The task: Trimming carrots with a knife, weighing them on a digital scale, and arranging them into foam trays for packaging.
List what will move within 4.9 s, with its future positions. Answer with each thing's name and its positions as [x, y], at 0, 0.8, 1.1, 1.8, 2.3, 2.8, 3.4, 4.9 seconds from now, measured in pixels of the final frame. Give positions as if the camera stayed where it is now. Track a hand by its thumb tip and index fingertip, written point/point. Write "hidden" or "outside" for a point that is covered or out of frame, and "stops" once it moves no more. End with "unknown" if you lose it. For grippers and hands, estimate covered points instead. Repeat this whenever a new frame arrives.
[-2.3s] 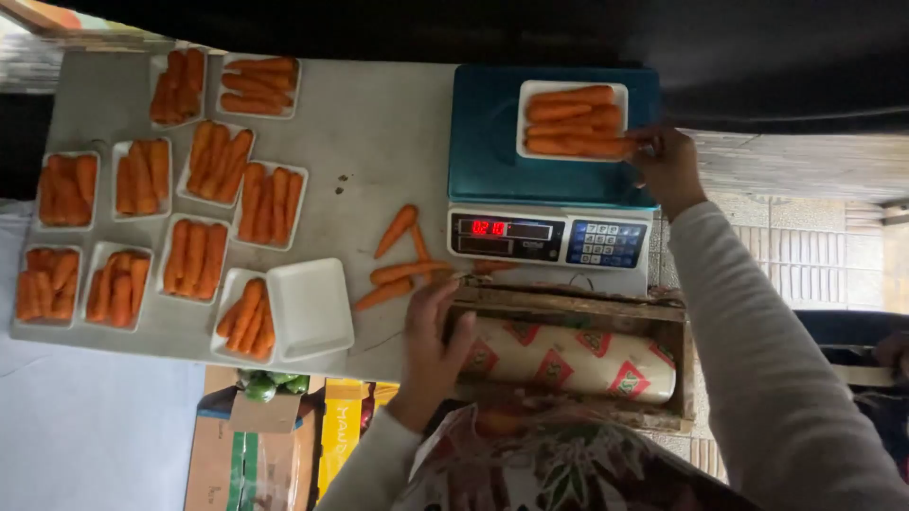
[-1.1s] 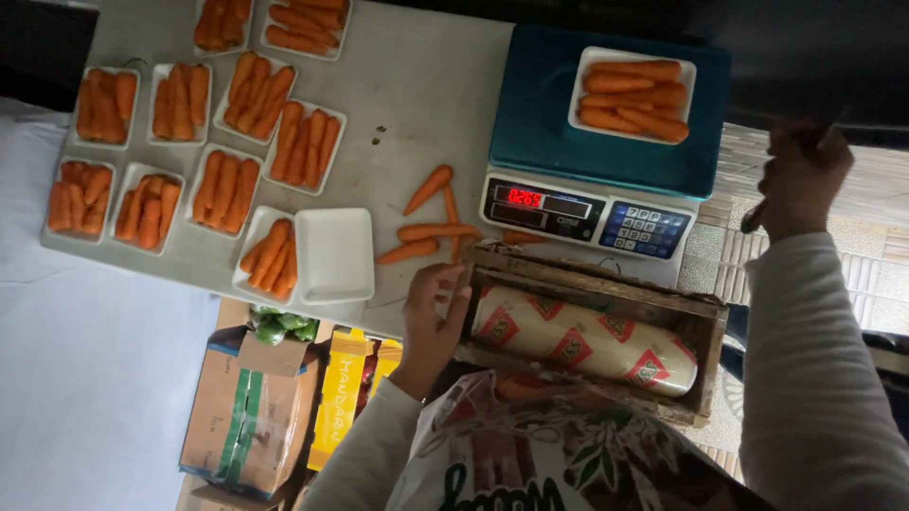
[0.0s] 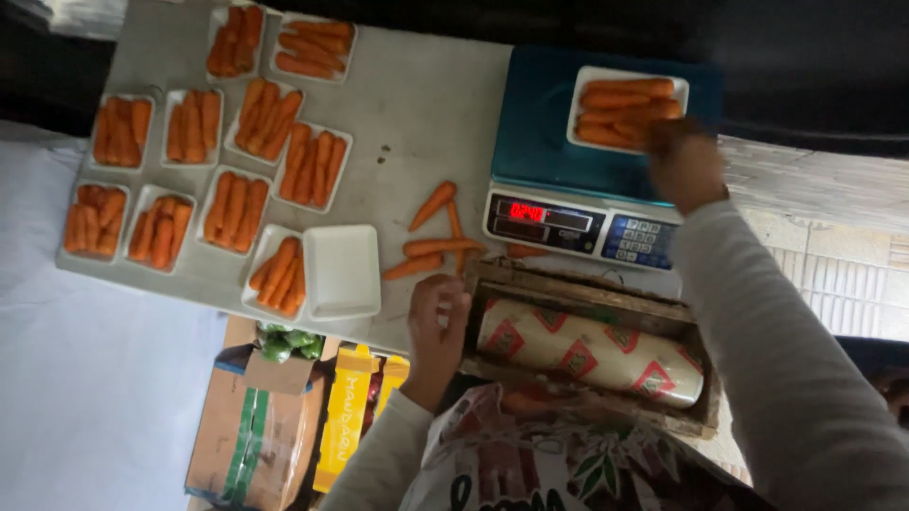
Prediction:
small knife with dark red handle: [721, 163] [633, 138] [617, 171] [559, 290] [549, 322] [547, 330] [545, 330] [618, 300]
small slim carrot: [602, 136] [586, 130] [549, 110] [495, 297] [492, 306] [496, 308] [495, 311] [539, 201]
left hand: [461, 295]/[459, 281] [433, 314]/[430, 300] [431, 313]/[430, 300] [508, 306]/[504, 264] [511, 318]/[511, 277] [508, 325]/[512, 281] [508, 329]/[514, 286] [512, 176]/[512, 176]
right hand: [651, 144]/[653, 135] [583, 130]/[584, 121] [564, 105]/[549, 86] [571, 308]/[529, 267] [556, 337]/[524, 286] [543, 346]/[521, 288] [541, 343]/[520, 283] [620, 314]/[609, 287]

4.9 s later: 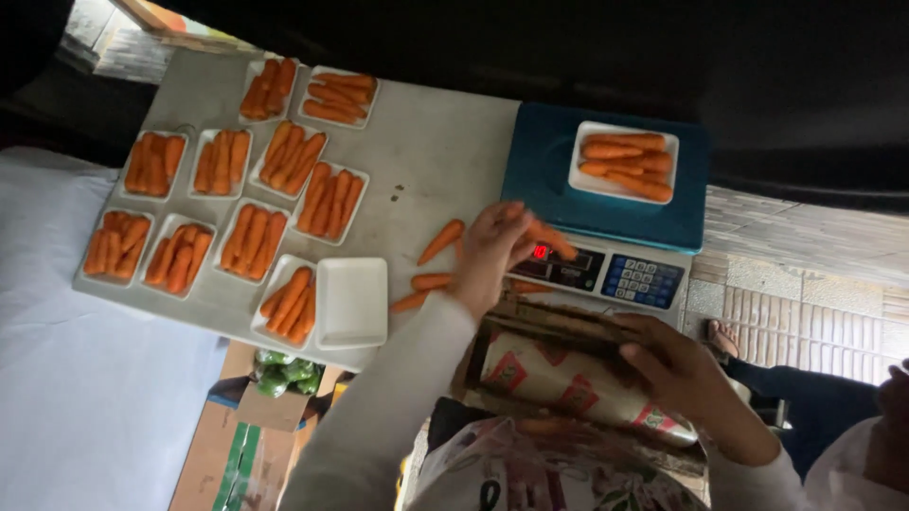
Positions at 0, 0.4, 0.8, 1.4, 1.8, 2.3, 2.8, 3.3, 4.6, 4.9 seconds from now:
small knife with dark red handle: [625, 334] [697, 332] [715, 306] [720, 314] [715, 312] [696, 320] [625, 314] [620, 331] [622, 333] [616, 327]
small slim carrot: [551, 238] [609, 170] [601, 179] stops
short stout carrot: [609, 150] [609, 150] [609, 150] [609, 150] [611, 145] [533, 169] [562, 283] [570, 305] [581, 306] [583, 314]
left hand: [528, 215]/[526, 216] [599, 180]/[588, 175] [595, 182]/[581, 172] [590, 149]/[587, 134] [598, 152]/[597, 131] [510, 146]/[534, 146] [572, 290]/[582, 264] [589, 326]/[587, 284] [592, 328]/[600, 286] [598, 333]/[604, 294]
right hand: [627, 347]/[616, 322] [692, 342]/[680, 321] [717, 319]/[705, 311] [720, 329]/[710, 319] [718, 329]/[711, 315] [699, 331]/[688, 309] [620, 333]/[601, 281] [620, 346]/[598, 286] [623, 350]/[602, 296] [625, 348]/[607, 303]

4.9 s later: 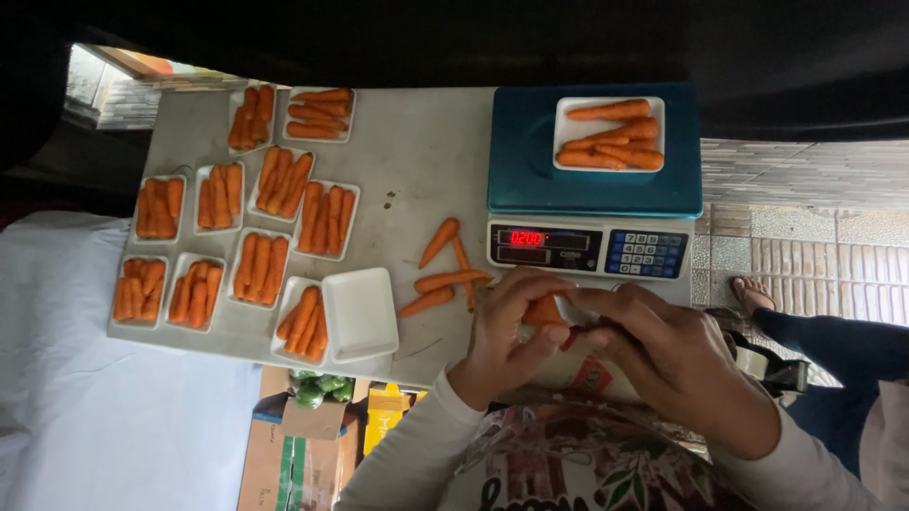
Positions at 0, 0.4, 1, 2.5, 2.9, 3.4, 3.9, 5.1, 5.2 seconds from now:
small knife with dark red handle: [585, 318] [696, 276] hidden [669, 85] [712, 158] [689, 168] [668, 189] [659, 179] [664, 175]
short stout carrot: [544, 311] [516, 265] [531, 129] [611, 86] [606, 96] [599, 109] [588, 160] [602, 177] [611, 181]
large thick carrot: [614, 111] [614, 111] [614, 111] hidden [596, 113] [557, 136] [543, 184] [559, 197] [568, 200]
left hand: [561, 329]/[571, 285] [501, 277]/[526, 240] [512, 120]/[505, 121] [632, 104]/[624, 88] [600, 81]/[577, 106] [572, 130]/[557, 125] [566, 188]/[561, 167] [583, 199]/[578, 186] [592, 209]/[581, 187]
right hand: [595, 339]/[574, 294] [703, 280]/[695, 232] [725, 187]/[753, 210] [626, 78]/[628, 58] [703, 79]/[672, 99] [665, 122]/[650, 107] [646, 154]/[620, 131] [646, 166]/[629, 154] [650, 167]/[634, 156]

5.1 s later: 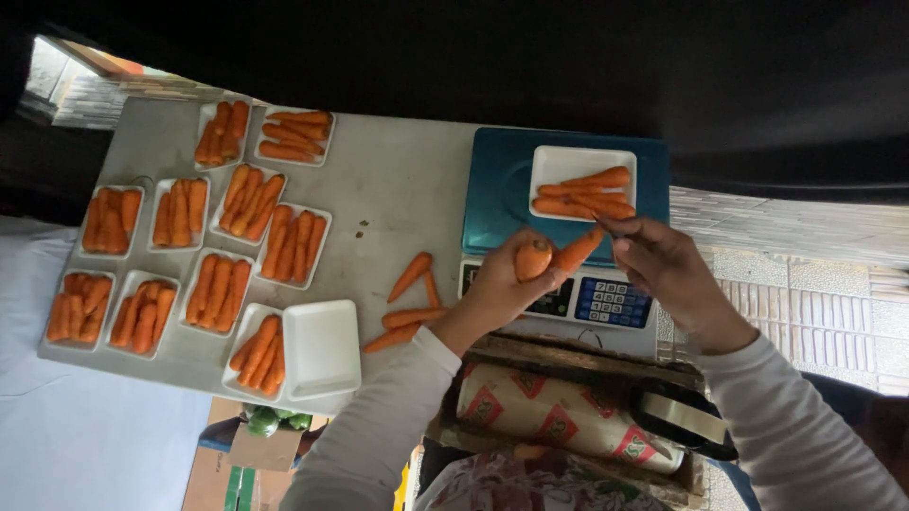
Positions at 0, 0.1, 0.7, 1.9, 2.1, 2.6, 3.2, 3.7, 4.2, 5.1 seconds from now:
small knife with dark red handle: [632, 255] [636, 252] [732, 320] [606, 385] [582, 397] [558, 420] [547, 422] [548, 423] [547, 414] [555, 384]
short stout carrot: [577, 251] [585, 254] [615, 234] [562, 175] stops
large thick carrot: [533, 260] [542, 262] [572, 230] [442, 300] [412, 335] [506, 384] [504, 394] [511, 392] [512, 393] [532, 396]
left hand: [556, 269]/[552, 255] [565, 277]/[556, 255] [605, 240]/[596, 241] [430, 284]/[444, 326] [390, 328]/[436, 300] [518, 408]/[529, 362] [514, 419]/[523, 367] [526, 414]/[528, 368] [525, 422]/[532, 366] [553, 418]/[551, 377]
right hand: [620, 242]/[603, 226] [624, 243]/[609, 228] [722, 249]/[752, 215] [685, 370]/[668, 336] [595, 412]/[578, 372] [558, 434]/[533, 377] [554, 440]/[531, 382] [553, 439]/[536, 384] [552, 434]/[537, 377] [563, 405]/[562, 377]

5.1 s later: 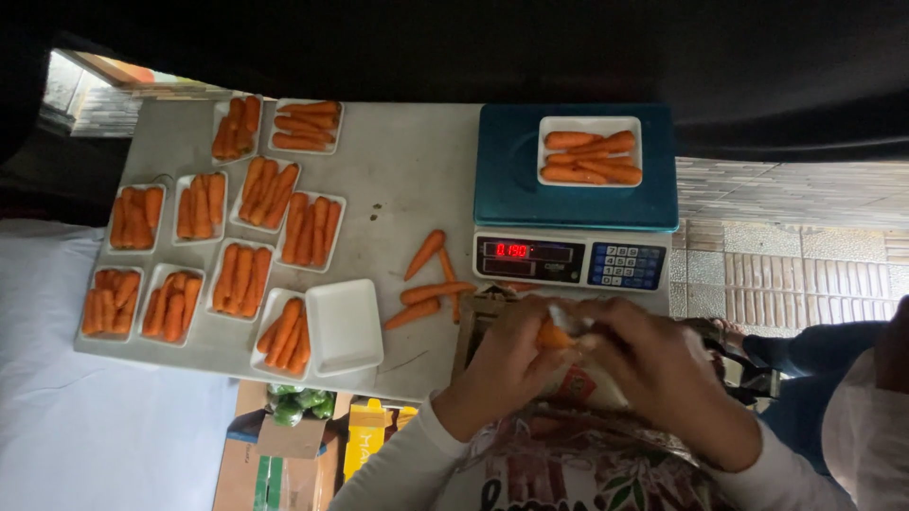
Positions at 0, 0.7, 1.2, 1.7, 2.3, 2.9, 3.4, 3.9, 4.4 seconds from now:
small knife with dark red handle: [575, 324] [721, 305] [765, 333] [752, 330] [715, 167] [675, 231] [624, 314] [598, 372] [594, 373]
large thick carrot: [554, 332] [601, 142] [606, 117] [594, 128] stops
broad-topped tapered carrot: [611, 143] [611, 143] [611, 143] [611, 143] [611, 143] [614, 147] [569, 318] [560, 342] [554, 349]
left hand: [576, 346]/[571, 314] [608, 149]/[607, 131] [598, 107]/[604, 111] [540, 141]/[544, 115] [446, 325]/[443, 322] [410, 371]/[413, 362] [583, 319]/[591, 276] [583, 371]/[577, 301] [577, 378]/[572, 318]
right hand: [583, 342]/[582, 317] [722, 322]/[732, 277] [759, 352]/[763, 319] [758, 343]/[760, 314] [679, 142]/[673, 141] [630, 140]/[632, 149] [578, 340]/[562, 281] [611, 377]/[586, 327] [602, 388]/[576, 333]

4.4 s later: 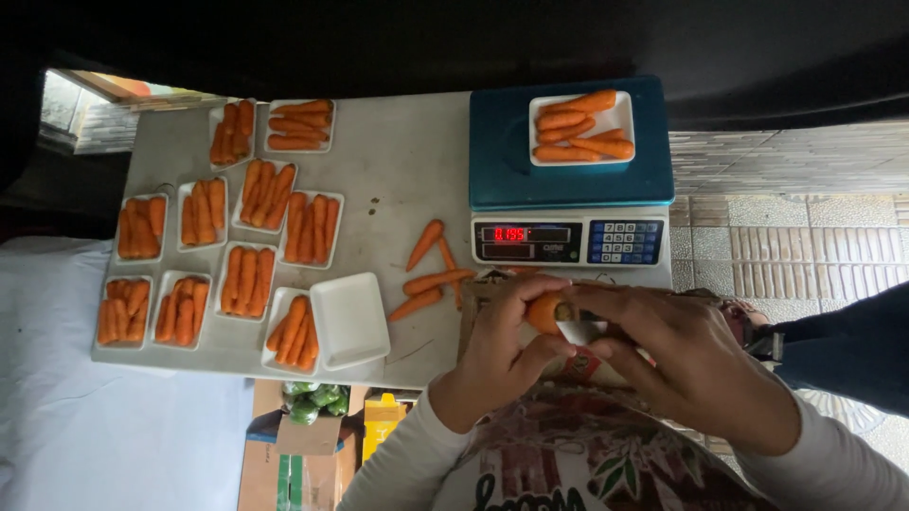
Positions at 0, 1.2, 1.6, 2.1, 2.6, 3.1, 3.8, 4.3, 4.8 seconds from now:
small knife with dark red handle: [588, 332] [578, 332] [580, 322] hidden hidden hidden [657, 130] [676, 124] [683, 125]
broad-topped tapered carrot: [548, 312] [552, 322] [561, 327] [547, 304] [578, 278] [606, 104] [605, 111] [596, 106] [596, 106]
left hand: [572, 338]/[565, 282] [582, 351]/[567, 288] [584, 353]/[574, 290] [530, 323]/[570, 285] [595, 311]/[543, 229] [476, 323]/[467, 296] [489, 317]/[483, 292] [484, 324]/[482, 303] [490, 325]/[487, 305]
right hand: [597, 345]/[569, 295] [589, 346]/[571, 312] [598, 336]/[577, 308] [664, 316]/[687, 269] [592, 291]/[578, 272] [637, 113]/[623, 101] [626, 128]/[616, 132] [596, 134]/[598, 129] [606, 142]/[598, 131]

